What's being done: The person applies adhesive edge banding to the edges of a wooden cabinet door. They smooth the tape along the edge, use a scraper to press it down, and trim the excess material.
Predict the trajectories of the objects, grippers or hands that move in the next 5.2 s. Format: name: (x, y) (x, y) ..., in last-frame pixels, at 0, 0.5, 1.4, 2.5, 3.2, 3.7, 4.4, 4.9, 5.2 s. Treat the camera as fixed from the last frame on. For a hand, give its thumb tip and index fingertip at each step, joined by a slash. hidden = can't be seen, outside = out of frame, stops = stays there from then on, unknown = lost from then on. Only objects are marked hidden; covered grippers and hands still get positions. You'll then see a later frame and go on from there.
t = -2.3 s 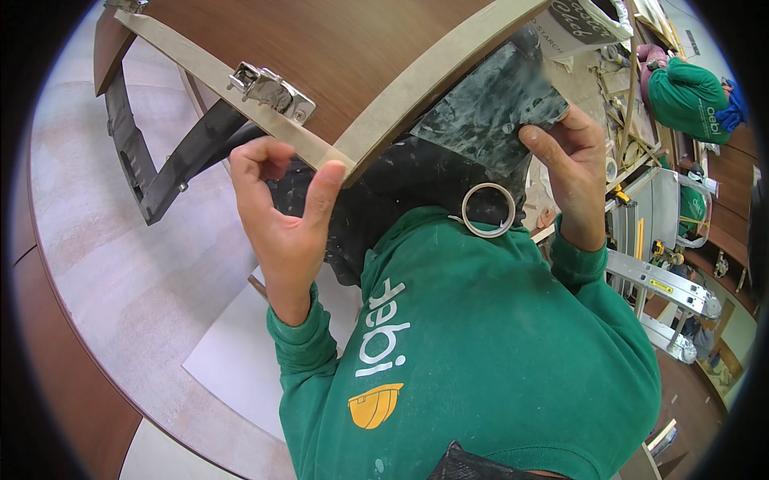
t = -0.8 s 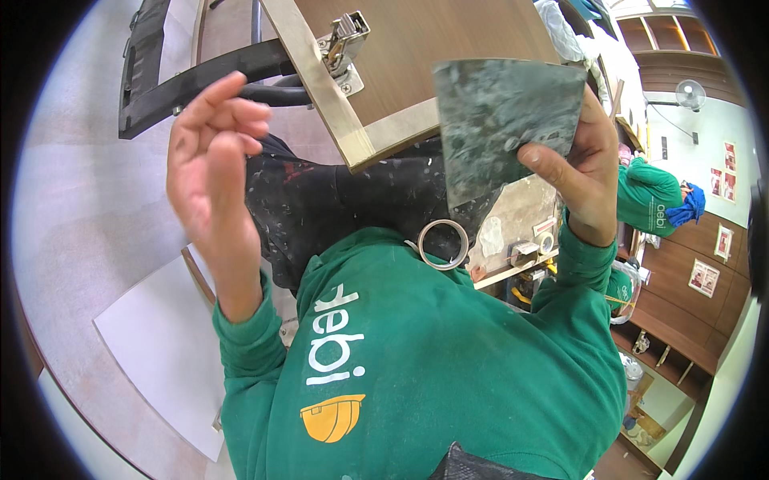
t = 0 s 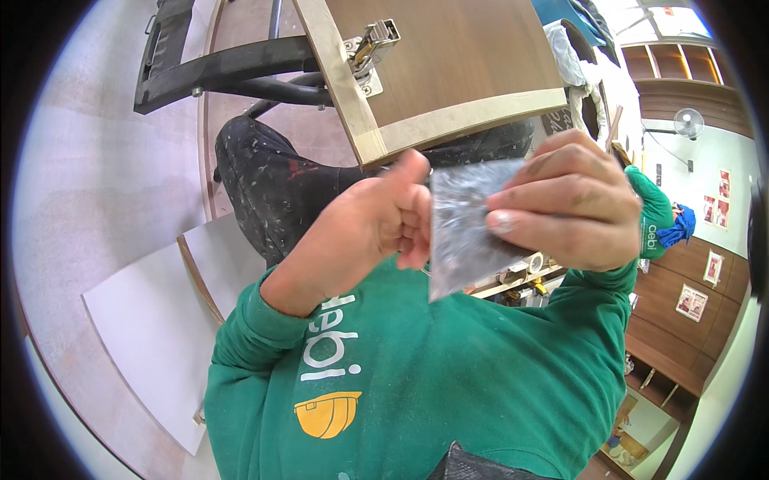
dark metal scraper blade: (478, 223) (480, 173) (395, 152) (395, 152) (404, 148) (414, 146) (398, 150) stops
left hand: (404, 158)/(435, 224) (381, 125)/(366, 100) (376, 124)/(363, 100) (375, 126)/(361, 98) (374, 128)/(359, 96) (376, 131)/(357, 98) (376, 125)/(363, 99) stops
right hand: (512, 228)/(502, 212) (502, 155)/(486, 142) (453, 169)/(428, 132) (460, 173)/(429, 130) (468, 171)/(437, 128) (480, 167)/(450, 126) (463, 176)/(428, 130) (458, 176)/(423, 130) (457, 177)/(422, 132)

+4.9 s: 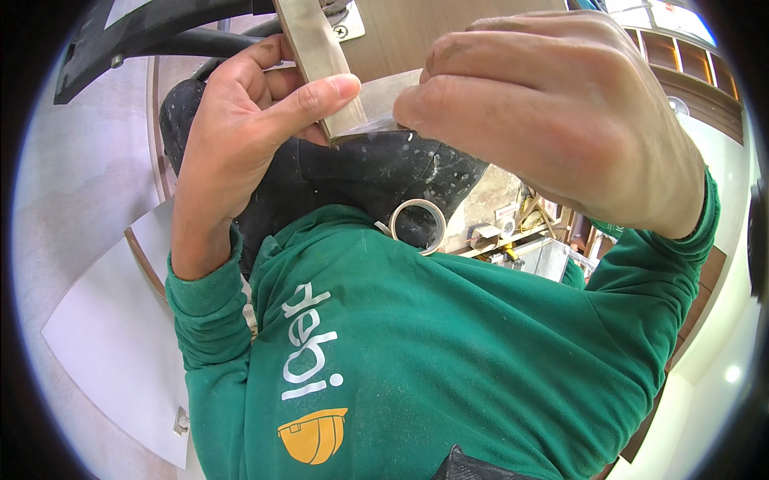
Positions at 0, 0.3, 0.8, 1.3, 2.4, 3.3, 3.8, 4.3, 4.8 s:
dark metal scraper blade: (384, 125) (381, 126) (382, 125) (382, 124) (394, 122) (427, 107) (382, 126) stops
right hand: (476, 163)/(431, 93) (473, 165)/(428, 96) (474, 165)/(430, 96) (478, 163)/(433, 94) (489, 164)/(449, 96) (507, 155)/(473, 93) (472, 147)/(436, 91) (469, 144)/(432, 93) (472, 145)/(440, 94)

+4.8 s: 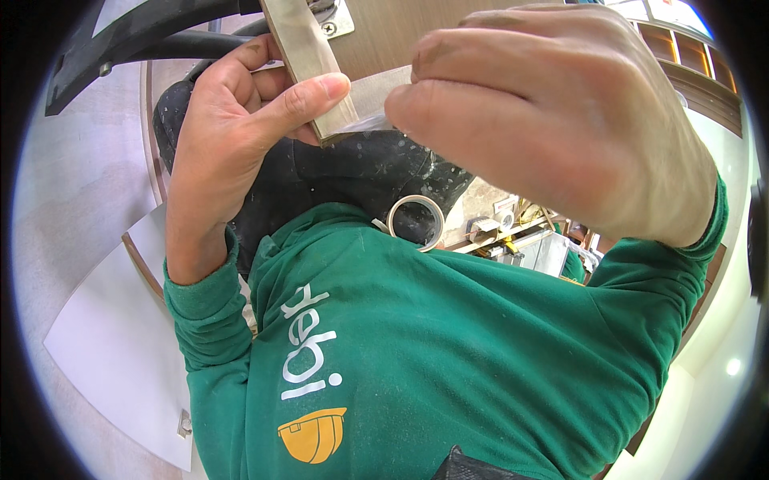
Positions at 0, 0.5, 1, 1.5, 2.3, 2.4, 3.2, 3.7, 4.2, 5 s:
dark metal scraper blade: (375, 124) (399, 112) (519, 104) (475, 94) (459, 72) (456, 70) (457, 62) (427, 66) (445, 56) (528, 135)
right hand: (468, 141)/(433, 89) (483, 135)/(453, 88) (556, 114)/(533, 88) (461, 100)/(472, 58) (441, 91)/(469, 50) (441, 90)/(466, 51) (437, 91)/(463, 47) (421, 91)/(441, 46) (431, 85)/(448, 36) (534, 117)/(546, 95)

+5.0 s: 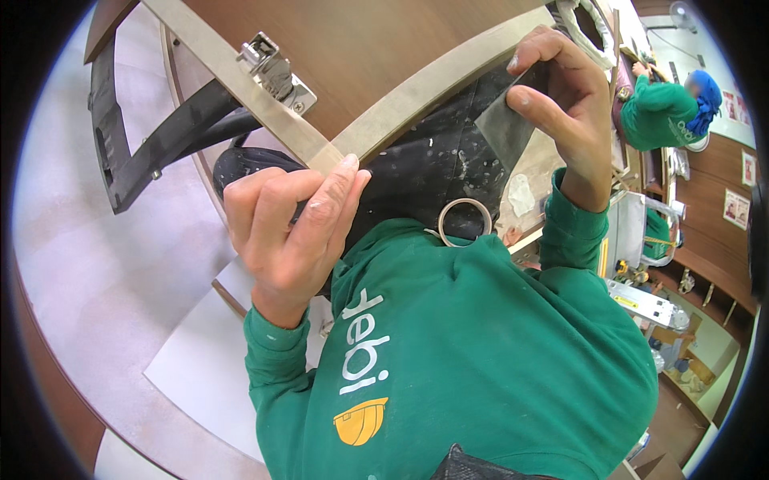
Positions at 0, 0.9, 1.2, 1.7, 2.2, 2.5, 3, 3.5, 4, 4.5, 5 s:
dark metal scraper blade: (514, 118) (522, 139) (520, 137) (513, 137) (399, 142) (360, 154) (350, 160) (354, 159) (359, 157) (363, 156) (367, 153)
left hand: (351, 179)/(350, 164) (323, 184)/(310, 183) (319, 197)/(304, 199) (309, 200)/(296, 213) (313, 142)/(327, 138) stops
right hand: (512, 99)/(519, 70) (527, 124)/(531, 91) (528, 122)/(530, 90) (514, 125)/(521, 91) (401, 129)/(396, 113) (378, 137)/(366, 131) (380, 137)/(366, 133) (384, 136)/(369, 132) (389, 136)/(373, 129) (384, 139)/(370, 131) (381, 139)/(367, 131)

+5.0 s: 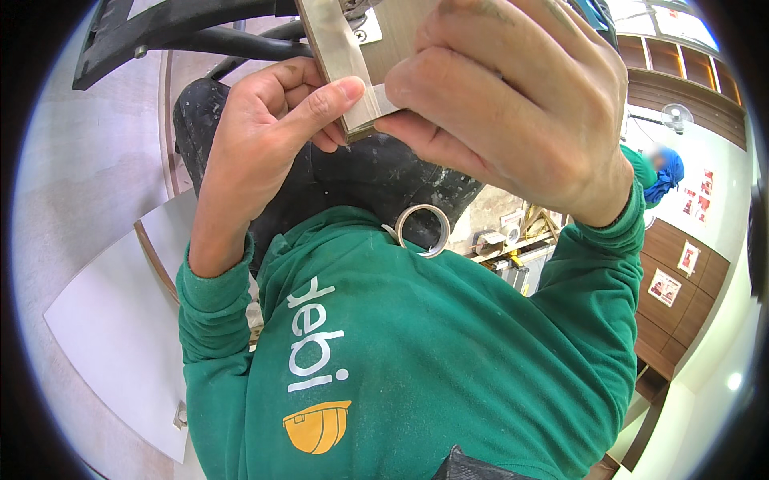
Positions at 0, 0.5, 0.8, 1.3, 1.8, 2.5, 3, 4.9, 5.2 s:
dark metal scraper blade: (427, 111) (435, 109) (441, 108) (399, 107) (395, 109) (478, 92) (556, 136) (539, 142) (536, 139)
left hand: (357, 87)/(355, 87) (356, 86)/(354, 87) (356, 84)/(354, 88) (355, 85)/(353, 87) (354, 86)/(353, 86) (336, 85)/(334, 86) (335, 142)/(348, 115) (348, 127)/(343, 127) (345, 129)/(340, 126)
right hand: (440, 105)/(447, 88) (452, 103)/(457, 86) (462, 92)/(468, 71) (434, 94)/(438, 73) (434, 90)/(440, 70) (486, 83)/(515, 65) (557, 131)/(594, 119) (542, 138)/(573, 122) (539, 139)/(571, 123)

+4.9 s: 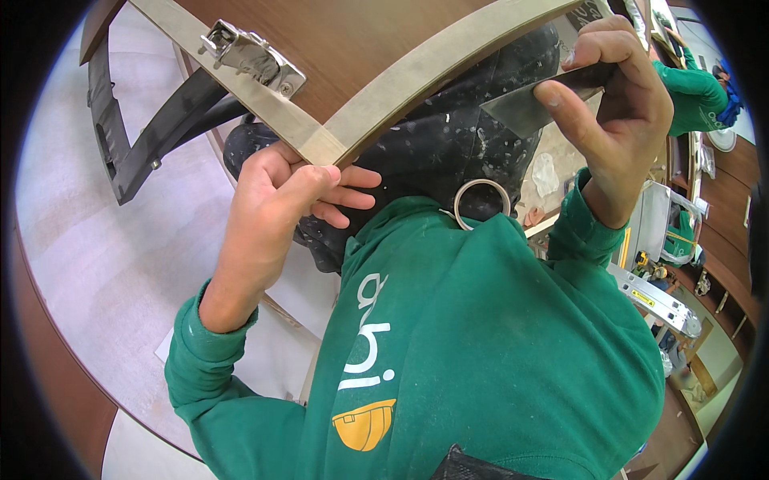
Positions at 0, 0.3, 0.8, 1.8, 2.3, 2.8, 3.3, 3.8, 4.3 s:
dark metal scraper blade: (541, 101) (536, 98) (537, 95) (543, 93) (549, 94) (556, 103) (605, 166) (627, 228) (641, 220)
left hand: (329, 167)/(345, 152) (327, 170)/(343, 152) (327, 168)/(341, 152) (319, 176)/(339, 150) (314, 196)/(317, 170) (328, 182)/(319, 167) (299, 173)/(284, 177) (310, 151)/(311, 143) (239, 173)/(221, 174)
right hand: (542, 95)/(576, 60) (539, 97)/(573, 62) (547, 101)/(589, 82) (543, 103)/(594, 81) (552, 86)/(585, 51) (557, 97)/(592, 64) (604, 149)/(635, 141) (632, 215)/(660, 212) (648, 206)/(671, 207)

